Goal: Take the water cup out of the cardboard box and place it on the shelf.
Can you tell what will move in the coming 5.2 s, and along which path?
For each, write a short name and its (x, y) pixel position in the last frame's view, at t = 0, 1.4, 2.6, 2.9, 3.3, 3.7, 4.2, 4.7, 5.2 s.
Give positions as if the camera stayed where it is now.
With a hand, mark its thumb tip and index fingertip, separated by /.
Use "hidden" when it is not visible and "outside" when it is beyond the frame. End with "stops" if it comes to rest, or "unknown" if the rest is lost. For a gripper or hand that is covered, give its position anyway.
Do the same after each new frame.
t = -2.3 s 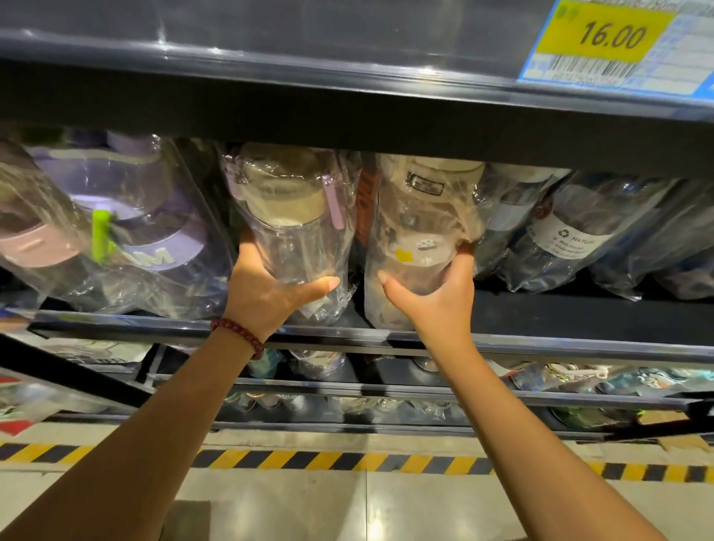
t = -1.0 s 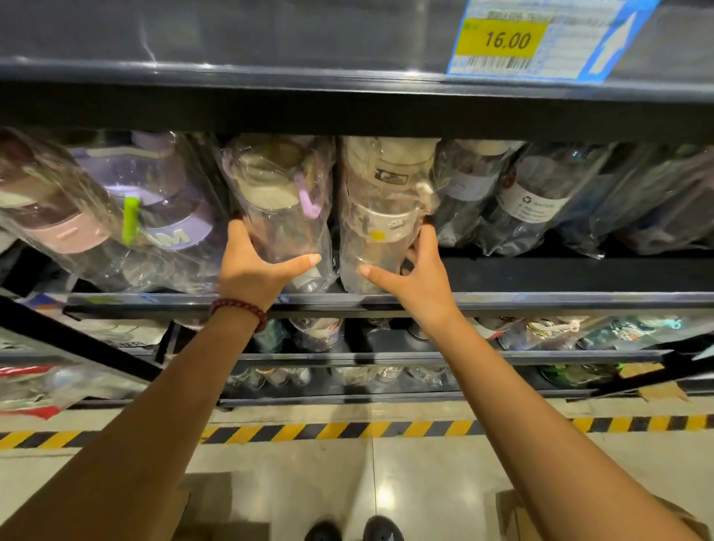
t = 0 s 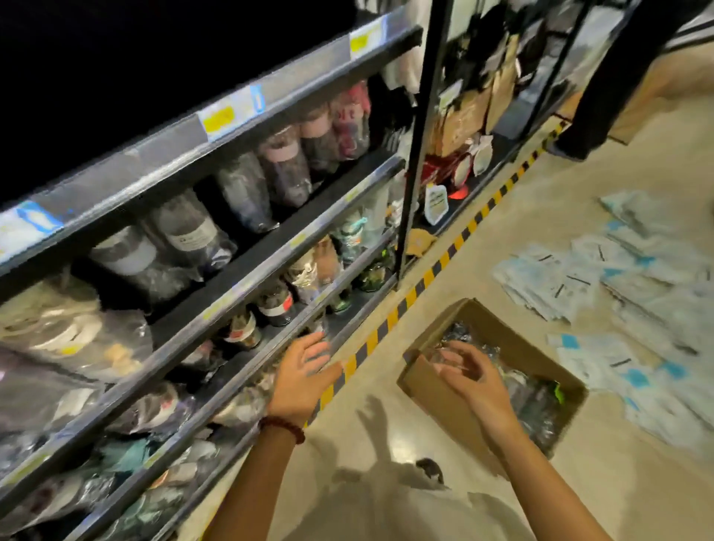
grey bottle with dark blue-grey lid: hidden (529, 328) (469, 368) (469, 369) (474, 354) (498, 308) (523, 206) (511, 132) (376, 228)
clear bottle with black lid and lime green clip: (541, 407) (541, 407) (536, 409) (531, 408) (526, 395) (552, 345) (606, 241) (607, 147) (451, 190)
left hand: (344, 367)/(325, 337) (526, 343)/(514, 329) (482, 379)/(460, 358) (480, 376)/(461, 360) (489, 359)/(466, 344) (510, 316)/(496, 295) (552, 209)/(520, 187) (562, 123)/(497, 107) (397, 204)/(337, 202)
right hand: (435, 370)/(443, 346) (560, 381)/(567, 381) (519, 400)/(554, 409) (517, 399)/(548, 409) (513, 385)/(540, 391) (535, 333)/(565, 342) (583, 239)/(614, 233) (586, 155)/(601, 121) (443, 205)/(441, 150)

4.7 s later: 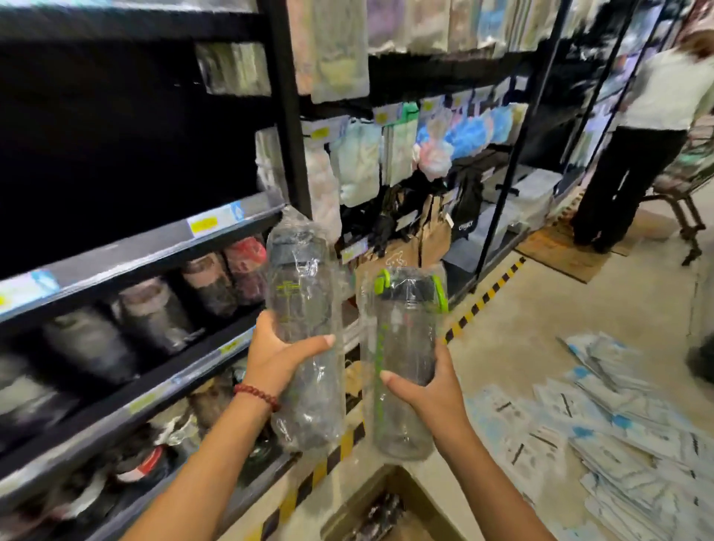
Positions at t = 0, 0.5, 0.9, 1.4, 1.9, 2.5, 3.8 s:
grey bottle with dark blue-grey lid: (305, 335) (6, 496) outside outside outside outside outside
clear bottle with black lid and lime green clip: (406, 363) (211, 404) (7, 509) (39, 443) (89, 373) (84, 366) (44, 386)
left hand: (341, 338)/(299, 305) (81, 445)/outside outside outside outside outside outside
right hand: (377, 373)/(421, 323) (175, 434)/(227, 349) outside/(39, 442) outside/(41, 405) (66, 397)/(83, 349) (79, 392)/(90, 353) (19, 434)/(52, 390)

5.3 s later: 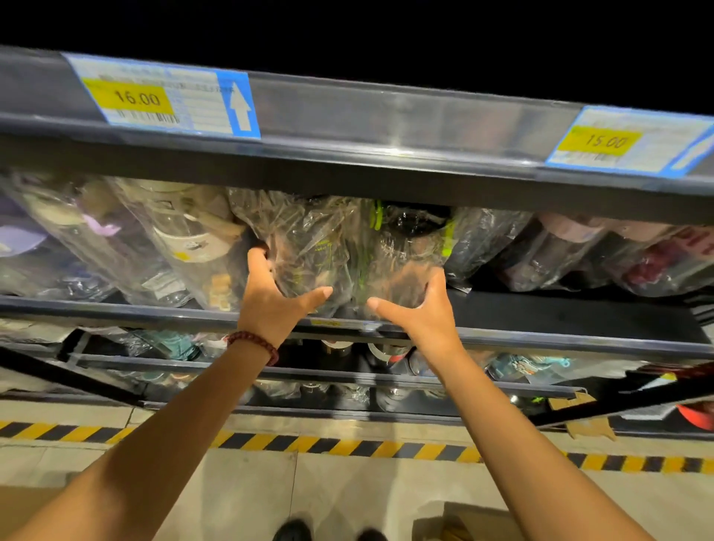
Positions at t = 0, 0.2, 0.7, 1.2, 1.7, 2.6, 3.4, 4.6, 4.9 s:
left hand: (330, 289)/(280, 250) (307, 300)/(253, 263) outside outside outside outside outside outside outside
right hand: (369, 299)/(404, 267) (401, 320)/(444, 276) outside outside outside outside outside outside outside

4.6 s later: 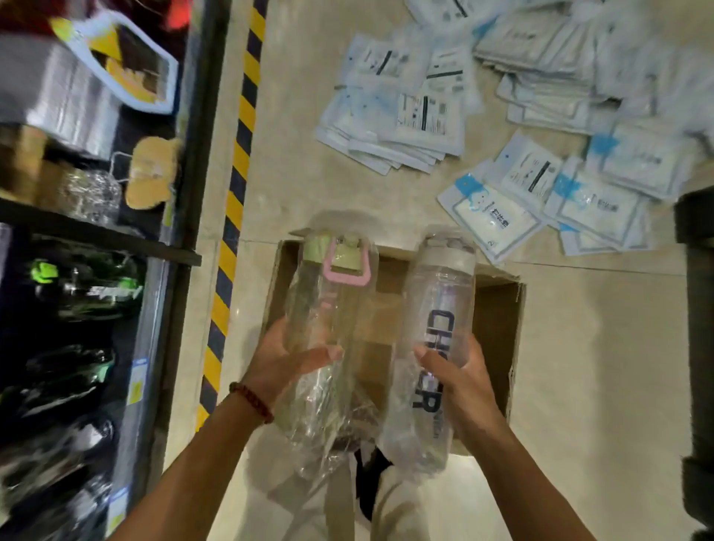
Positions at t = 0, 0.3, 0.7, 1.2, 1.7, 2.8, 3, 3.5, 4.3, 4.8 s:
light green bottle with pink handle: (321, 340) (160, 395) hidden hidden hidden hidden hidden hidden hidden hidden
clear CHEER bottle with white lid: (431, 351) (448, 393) hidden hidden hidden hidden hidden hidden hidden hidden
left hand: (345, 358)/(324, 314) (180, 486)/(189, 322) unknown
right hand: (406, 348)/(439, 316) (399, 405)/(437, 290) unknown

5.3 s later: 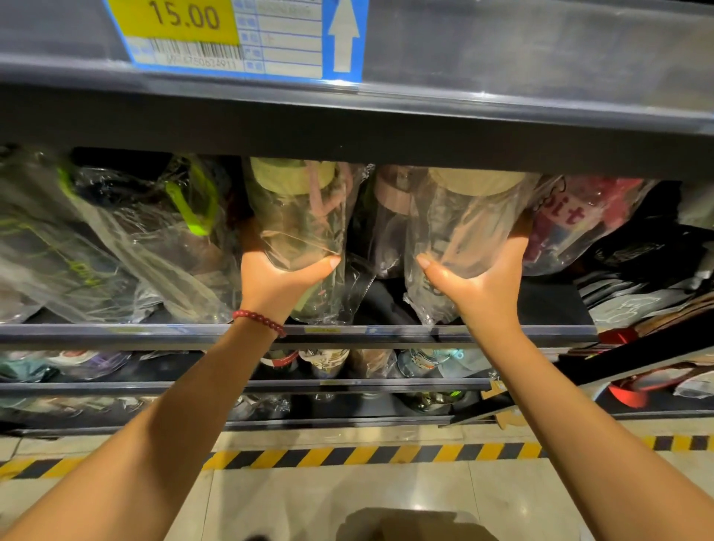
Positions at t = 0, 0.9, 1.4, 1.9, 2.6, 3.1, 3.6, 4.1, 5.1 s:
light green bottle with pink handle: (301, 236) (303, 237) (292, 234) (310, 237) (307, 257) stops
clear CHEER bottle with white lid: (463, 240) (439, 243) (422, 243) (421, 243) (409, 258) stops
left hand: (338, 260)/(316, 252) (339, 270)/(283, 243) (338, 269)/(278, 250) (341, 282)/(293, 247) (323, 341)/(279, 291) outside outside outside outside
right hand: (419, 263)/(479, 243) (388, 283)/(456, 250) (375, 284)/(432, 255) (381, 289)/(430, 256) (420, 379)/(463, 357) outside outside outside outside

